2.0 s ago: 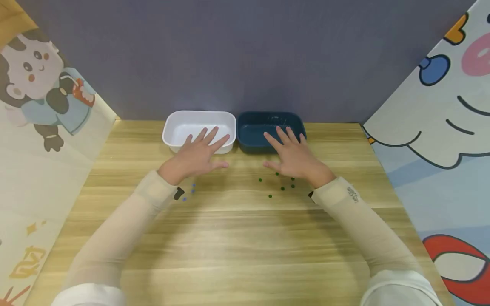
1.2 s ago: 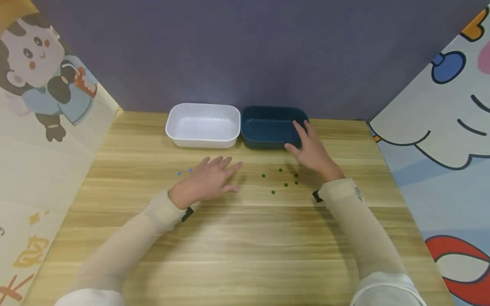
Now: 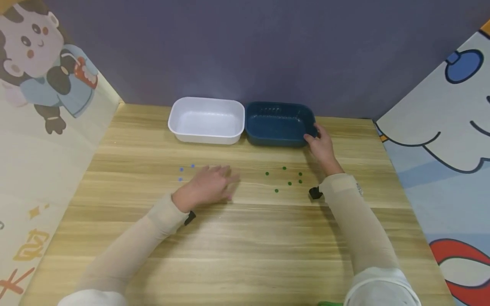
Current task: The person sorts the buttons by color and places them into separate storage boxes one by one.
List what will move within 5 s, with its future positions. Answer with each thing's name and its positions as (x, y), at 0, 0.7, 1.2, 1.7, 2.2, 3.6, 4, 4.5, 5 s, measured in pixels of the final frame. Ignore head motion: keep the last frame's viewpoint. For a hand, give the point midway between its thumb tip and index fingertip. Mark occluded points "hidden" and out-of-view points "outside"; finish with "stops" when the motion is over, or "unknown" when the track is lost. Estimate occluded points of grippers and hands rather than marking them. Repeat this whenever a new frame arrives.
dark teal storage box: (280, 123) (280, 123) (281, 125) (282, 127) (283, 129) (285, 136) stops
small blue button: hidden hidden hidden (201, 171) (201, 171) (202, 172) (208, 170) (216, 164) (224, 159)
left hand: (238, 190) (228, 181) (203, 168) (201, 174) (203, 174) (203, 173) (208, 170) (217, 165) (226, 159)
right hand: (314, 127) (313, 128) (315, 130) (317, 132) (318, 135) (320, 141) stops

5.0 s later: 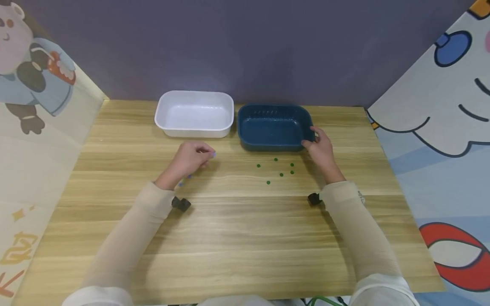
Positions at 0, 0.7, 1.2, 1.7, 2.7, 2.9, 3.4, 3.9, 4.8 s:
small blue button: (214, 155) (230, 141) (240, 135) hidden hidden hidden hidden hidden hidden
left hand: (216, 155) (230, 142) (242, 134) (247, 133) (218, 147) (204, 153) (188, 171) (190, 177) (190, 177)

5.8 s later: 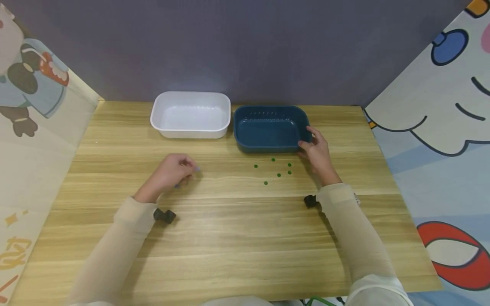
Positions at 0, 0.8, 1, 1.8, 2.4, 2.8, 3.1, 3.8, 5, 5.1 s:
small blue button: (198, 169) (213, 160) (218, 156) (240, 137) hidden hidden hidden hidden hidden hidden
left hand: (197, 170) (213, 160) (219, 156) (241, 137) (246, 130) (241, 136) (231, 149) (182, 160) (179, 165) (179, 165)

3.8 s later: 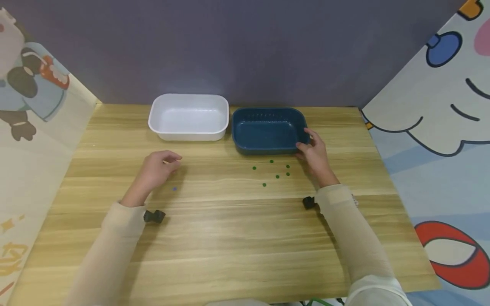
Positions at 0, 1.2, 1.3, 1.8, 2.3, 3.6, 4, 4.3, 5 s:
small blue button: hidden (178, 164) (178, 164) (179, 164) (182, 166) (209, 151) (218, 146) (227, 142) (238, 138)
left hand: (180, 161) (178, 167) (178, 167) (178, 167) (180, 168) (209, 151) (221, 146) (228, 142) (238, 138)

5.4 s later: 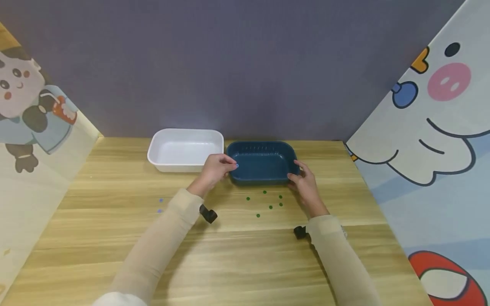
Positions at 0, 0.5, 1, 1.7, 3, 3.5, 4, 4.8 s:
left hand: (239, 165) (238, 164) (235, 165) (226, 174) (203, 186) (187, 192) (171, 196) (161, 198)

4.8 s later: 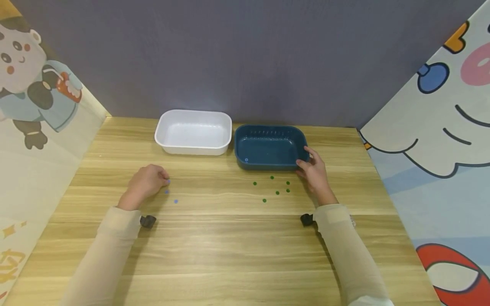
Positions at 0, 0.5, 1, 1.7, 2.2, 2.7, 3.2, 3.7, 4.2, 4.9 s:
small blue button: (168, 181) (169, 181) (169, 180) (184, 175) (189, 173) (197, 167) (210, 162) (221, 159) (228, 157) (239, 153)
left hand: (168, 182) (168, 183) (168, 182) (183, 176) (188, 172) (197, 168) (211, 163) (222, 159) (230, 158) (239, 152)

